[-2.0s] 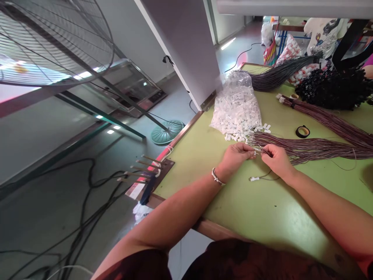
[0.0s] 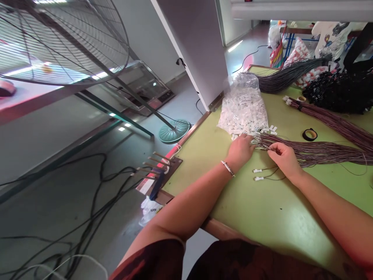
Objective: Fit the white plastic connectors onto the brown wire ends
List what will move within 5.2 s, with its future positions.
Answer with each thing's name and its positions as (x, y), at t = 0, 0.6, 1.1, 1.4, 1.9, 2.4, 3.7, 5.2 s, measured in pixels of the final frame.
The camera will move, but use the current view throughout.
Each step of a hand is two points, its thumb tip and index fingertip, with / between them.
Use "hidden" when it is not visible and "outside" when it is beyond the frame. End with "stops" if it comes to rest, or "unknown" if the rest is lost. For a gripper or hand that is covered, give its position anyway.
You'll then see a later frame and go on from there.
white plastic connector: hidden (257, 152) (258, 152) (256, 149) (259, 154) (260, 156) (263, 156) (257, 171)
brown wire: (267, 149) (267, 152) (268, 152) (267, 152) (268, 153) (267, 156) (269, 155) (269, 170)
left hand: (254, 145)/(255, 142) (259, 151)/(258, 150) (261, 155)/(262, 151) (259, 149)/(257, 152) (260, 151)/(258, 159) (262, 152)/(258, 161) (267, 152)/(262, 161) (250, 151)/(253, 149)
right hand: (268, 152)/(269, 153) (270, 156)/(271, 156) (271, 156)/(273, 158) (271, 156)/(273, 158) (271, 158)/(272, 158) (271, 160)/(270, 159) (270, 158)/(269, 159) (267, 155)/(267, 151)

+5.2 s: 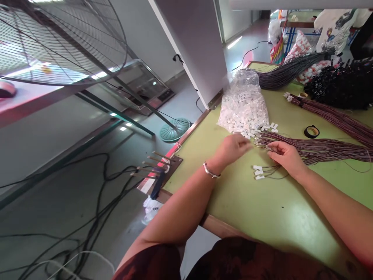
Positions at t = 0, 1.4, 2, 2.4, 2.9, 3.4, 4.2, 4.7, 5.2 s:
white plastic connector: hidden (261, 150) (263, 153) (263, 154) (262, 151) (264, 154) (265, 176) (261, 169) (261, 169)
white plastic connector: hidden hidden hidden hidden hidden hidden hidden (248, 142) (265, 154)
brown wire: (268, 147) (270, 149) (270, 151) (272, 151) (270, 149) (270, 154) (275, 173) (272, 170) (272, 170)
left hand: (251, 149)/(253, 147) (263, 150)/(261, 147) (262, 154)/(263, 157) (267, 156)/(264, 156) (265, 154)/(263, 151) (267, 157)/(264, 154) (265, 173)/(263, 173) (248, 142)/(252, 143) (266, 154)/(265, 152)
right hand: (268, 153)/(268, 149) (273, 154)/(273, 155) (272, 155)/(272, 157) (273, 154)/(273, 155) (270, 153)/(270, 155) (271, 156)/(270, 157) (270, 150)/(269, 152) (271, 151)/(269, 155) (271, 155)/(272, 155)

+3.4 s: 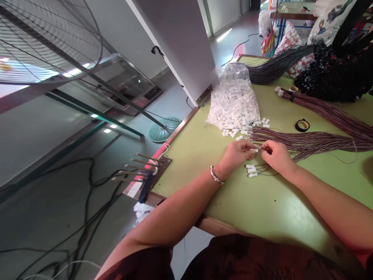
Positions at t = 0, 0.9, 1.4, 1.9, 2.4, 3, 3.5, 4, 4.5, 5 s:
white plastic connector: (255, 150) (257, 172) (252, 165) stops
white plastic connector: hidden hidden (239, 139) (255, 149) (251, 145) (251, 146) (251, 147) (252, 147) (253, 149) (255, 151)
brown wire: (262, 149) (267, 168) (264, 165) (264, 165) hidden hidden hidden hidden hidden hidden
brown wire: hidden (259, 143) (260, 144) (261, 146) (261, 143) (262, 146) (262, 146) (261, 148) stops
left hand: (258, 152)/(255, 150) (256, 169)/(254, 169) (239, 139)/(243, 139) (257, 149)/(256, 148) (252, 147)/(252, 143) (253, 145)/(254, 144) (254, 149)/(256, 145) (254, 145)/(251, 154) (255, 147)/(251, 157) (256, 148)/(252, 158)

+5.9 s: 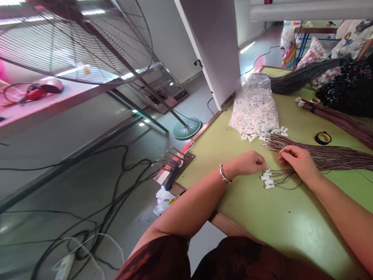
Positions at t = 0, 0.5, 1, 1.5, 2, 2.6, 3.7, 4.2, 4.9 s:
white plastic connector: hidden hidden (255, 148) (270, 156) (271, 157) (271, 157) hidden hidden (281, 192)
brown wire: (280, 152) (276, 153) (278, 153) (279, 156) (279, 157) (279, 158) hidden hidden (290, 183)
left hand: (270, 170)/(265, 173) (245, 138)/(245, 141) (248, 136)/(250, 137) (273, 155)/(269, 156) (275, 158)/(270, 158) (275, 158)/(270, 158) unknown

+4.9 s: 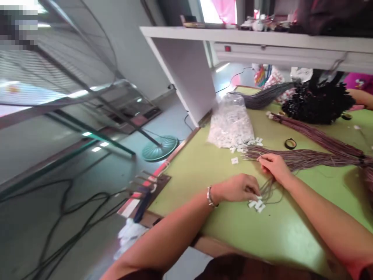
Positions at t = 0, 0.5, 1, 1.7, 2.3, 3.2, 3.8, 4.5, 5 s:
white plastic connector: (259, 198) (245, 182) (245, 182) (245, 182) (245, 182) (245, 182) (245, 182) hidden hidden
white plastic connector: (235, 160) (236, 160) (237, 160) (252, 169) (247, 165) (250, 166) (252, 168) (252, 170) (252, 172)
brown wire: (268, 188) (256, 181) (256, 181) hidden hidden hidden hidden hidden hidden
brown wire: (260, 158) (257, 161) (257, 161) (256, 167) (256, 166) (257, 166) (257, 167) stops
left hand: (256, 194)/(257, 196) (235, 162)/(237, 160) (234, 153)/(234, 152) (254, 170)/(252, 169) (247, 162)/(249, 164) (250, 166)/(251, 165) (256, 168)/(252, 168) (254, 171)/(251, 171) (254, 173)/(252, 174)
right hand: (259, 161)/(257, 162) (259, 164)/(259, 165) (259, 165)/(258, 166) (257, 169)/(258, 172) (258, 167)/(260, 170) (259, 167)/(261, 170) (257, 169)/(258, 172) stops

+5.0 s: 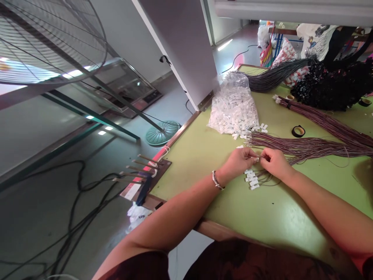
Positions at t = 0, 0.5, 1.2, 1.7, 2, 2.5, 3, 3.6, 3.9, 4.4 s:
white plastic connector: hidden (240, 147) (253, 154) (254, 155) (257, 156) (257, 159) (256, 161) (252, 176) stops
white plastic connector: hidden hidden hidden hidden hidden hidden hidden hidden (234, 136) (248, 153)
brown wire: (261, 158) (265, 169) hidden hidden hidden hidden hidden hidden hidden hidden
brown wire: hidden (260, 150) (260, 154) (260, 155) (260, 156) (261, 159) (260, 161) hidden hidden hidden
left hand: (258, 161)/(257, 162) (241, 147)/(242, 147) (256, 151)/(256, 153) (257, 154)/(254, 154) (259, 157)/(256, 157) (259, 159)/(256, 158) (258, 164)/(256, 163) (237, 137)/(236, 136) (233, 138)/(236, 135) (250, 150)/(248, 152)
right hand: (261, 158)/(262, 161) (260, 152)/(259, 153) (263, 157)/(261, 158) (263, 158)/(262, 160) (260, 158)/(259, 161) (262, 160)/(261, 164) (261, 160)/(261, 162) (257, 153)/(255, 156) (259, 155)/(256, 156) (263, 156)/(261, 159)

